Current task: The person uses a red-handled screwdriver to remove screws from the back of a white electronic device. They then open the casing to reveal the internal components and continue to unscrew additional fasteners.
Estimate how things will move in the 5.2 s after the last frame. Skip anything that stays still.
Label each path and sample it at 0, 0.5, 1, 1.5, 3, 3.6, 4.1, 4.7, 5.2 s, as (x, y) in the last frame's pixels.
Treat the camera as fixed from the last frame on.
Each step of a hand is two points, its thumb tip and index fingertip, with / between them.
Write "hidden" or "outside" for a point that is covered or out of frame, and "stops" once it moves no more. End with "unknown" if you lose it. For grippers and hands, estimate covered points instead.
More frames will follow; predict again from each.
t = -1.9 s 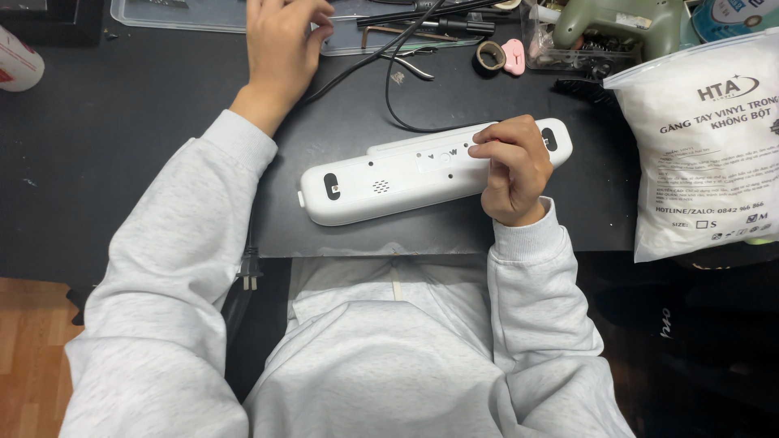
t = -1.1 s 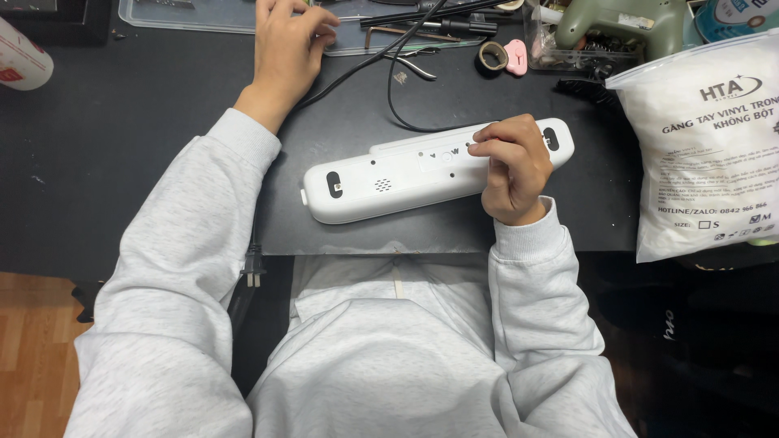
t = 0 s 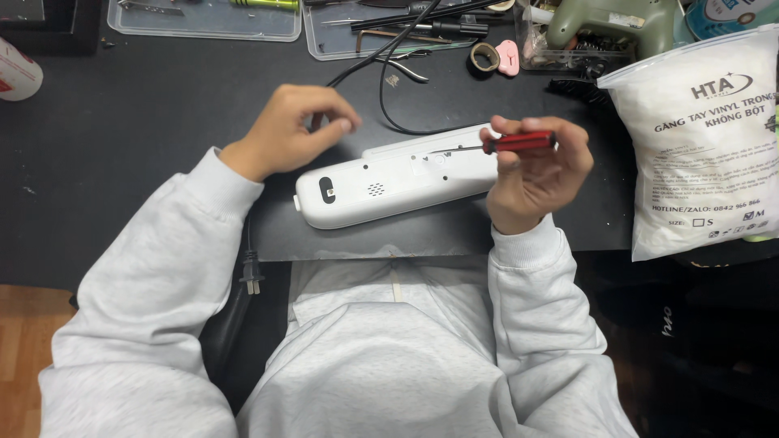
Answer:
white vacuum sealer: (430, 174) (429, 173) (430, 173) (429, 173) (429, 172) (429, 173) (429, 169) (433, 145) (417, 132)
red-handled screwdriver: (509, 144) (386, 106) (385, 104) (373, 122) (365, 141) hidden hidden (564, 127) (495, 151)
left hand: (347, 119)/(358, 125) (345, 147)/(363, 154) (338, 150)/(365, 153) (337, 150)/(364, 155) (343, 148)/(362, 152) (355, 183)/(380, 145) (366, 223)/(389, 143) (375, 180)/(384, 119) (349, 125)/(372, 139)
right hand: (508, 153)/(564, 129) (372, 117)/(390, 66) (370, 119)/(384, 64) (355, 124)/(360, 87) (363, 143)/(350, 125) (476, 115)/(452, 101) (535, 129)/(511, 107) (558, 136)/(543, 103) (443, 159)/(424, 137)

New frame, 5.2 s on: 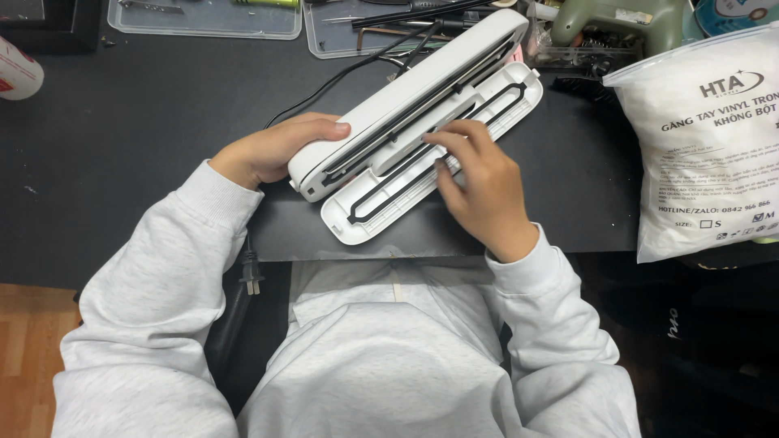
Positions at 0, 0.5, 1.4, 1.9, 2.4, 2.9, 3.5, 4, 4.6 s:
white vacuum sealer: (420, 131) (414, 125) (428, 129) (429, 138) (429, 144) stops
red-handled screwdriver: (499, 151) (439, 172) (434, 166) (434, 182) (432, 188) stops
left hand: (350, 125)/(374, 139) (329, 101)/(346, 138) (330, 109)/(347, 93) (311, 24)/(292, 19) (303, 20)/(309, 6) (308, 29)/(298, 13) (307, 34)/(303, 13) (291, 45)/outside (290, 44)/(301, 7)
right hand: (446, 159)/(427, 137) (411, 189)/(399, 166) (436, 144)/(412, 166) (433, 160)/(408, 177) (430, 168)/(407, 181) stops

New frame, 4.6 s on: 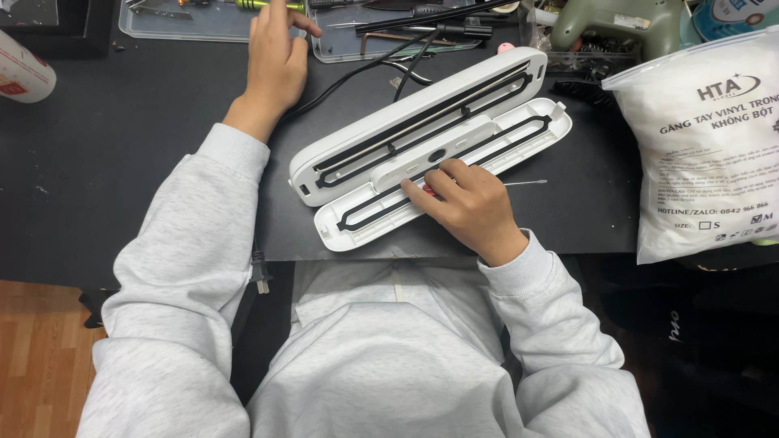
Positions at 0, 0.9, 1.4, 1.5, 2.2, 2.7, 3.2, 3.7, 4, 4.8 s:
white vacuum sealer: (428, 147) (426, 155) (426, 161) (426, 161) (428, 162) (434, 171) (428, 169) (428, 171) (428, 178) (421, 177)
red-handled screwdriver: (432, 190) (428, 194) (421, 200) (421, 200) (415, 202) (418, 218) (440, 193) (512, 193) (581, 192) (538, 197)
left hand: (294, 48)/(305, 12) (319, 63)/(351, 27) (307, 54)/(334, 21) (313, 57)/(341, 20) (370, 156)/(385, 127) (379, 202)/(409, 136) (365, 203)/(404, 127) (381, 214)/(401, 137) (382, 221)/(402, 147) (424, 187)/(381, 154)
right hand: (434, 169)/(409, 182) (432, 173)/(406, 185) (408, 191)/(401, 195) (408, 192)/(400, 195) (383, 221)/(391, 194) (392, 217)/(386, 213) (408, 194)/(408, 180) (539, 172)/(519, 158) (569, 193)/(600, 213) (526, 210)/(575, 197)

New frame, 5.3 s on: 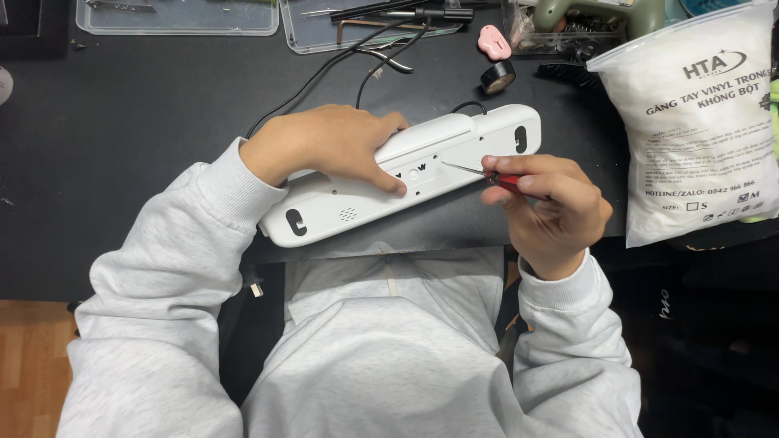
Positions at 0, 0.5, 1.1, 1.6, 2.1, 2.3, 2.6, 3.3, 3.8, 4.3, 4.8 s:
red-handled screwdriver: (503, 180) (491, 180) (483, 182) (494, 184) (489, 182) (488, 177) (490, 167) (489, 170) (490, 171) (484, 173) (482, 176)
right hand: (481, 190)/(521, 184) (466, 195)/(507, 187) (465, 192)/(487, 190) (479, 184)/(492, 183) (477, 188)/(502, 159) (486, 183)/(512, 160) (496, 172)/(504, 153) (500, 176)/(506, 163) (499, 177)/(505, 164) (492, 177)/(499, 171) (480, 181)/(484, 183)

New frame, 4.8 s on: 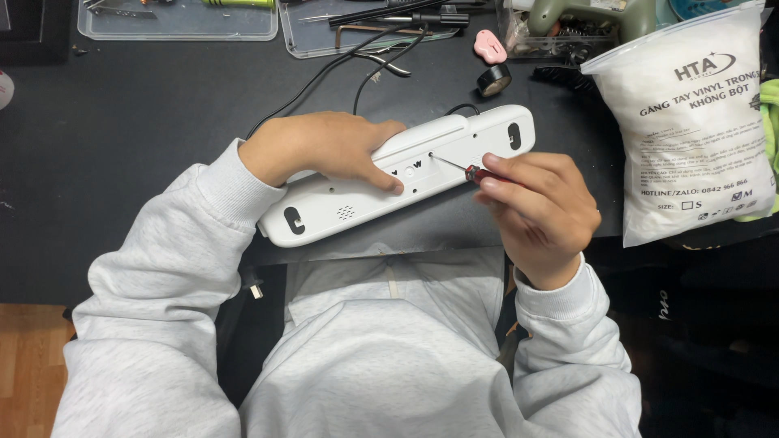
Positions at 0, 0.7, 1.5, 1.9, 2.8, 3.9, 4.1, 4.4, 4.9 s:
right hand: (478, 181)/(482, 182) (486, 177)/(499, 166) (483, 183)/(508, 175) (472, 196)/(501, 188) (489, 189)/(502, 191) (492, 183)/(510, 174) (483, 192)/(505, 184) (494, 181)/(513, 168) (491, 182)/(510, 178)

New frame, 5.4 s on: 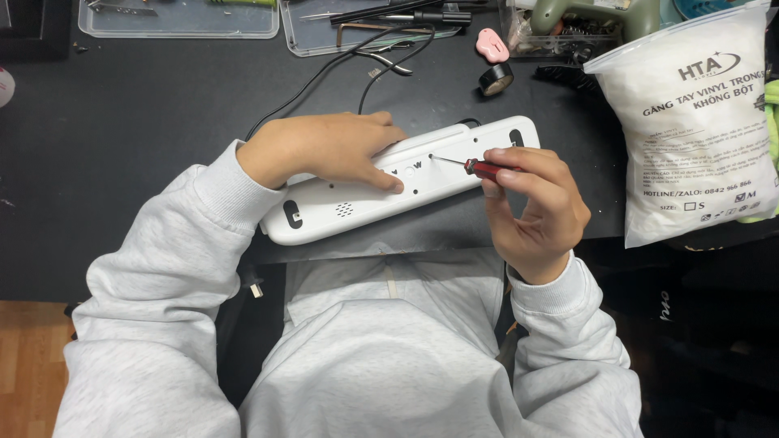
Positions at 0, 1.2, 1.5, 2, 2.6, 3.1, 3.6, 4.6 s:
red-handled screwdriver: (482, 169) (476, 111) (469, 110) (472, 115) stops
left hand: (405, 190)/(395, 147) (401, 193)/(400, 169) stops
right hand: (489, 177)/(499, 174) (454, 122)/(509, 74) (451, 124)/(494, 71) (468, 126)/(491, 81) (476, 126)/(503, 80) (474, 129)/(498, 84) (452, 131)/(489, 93) (474, 123)/(500, 92)

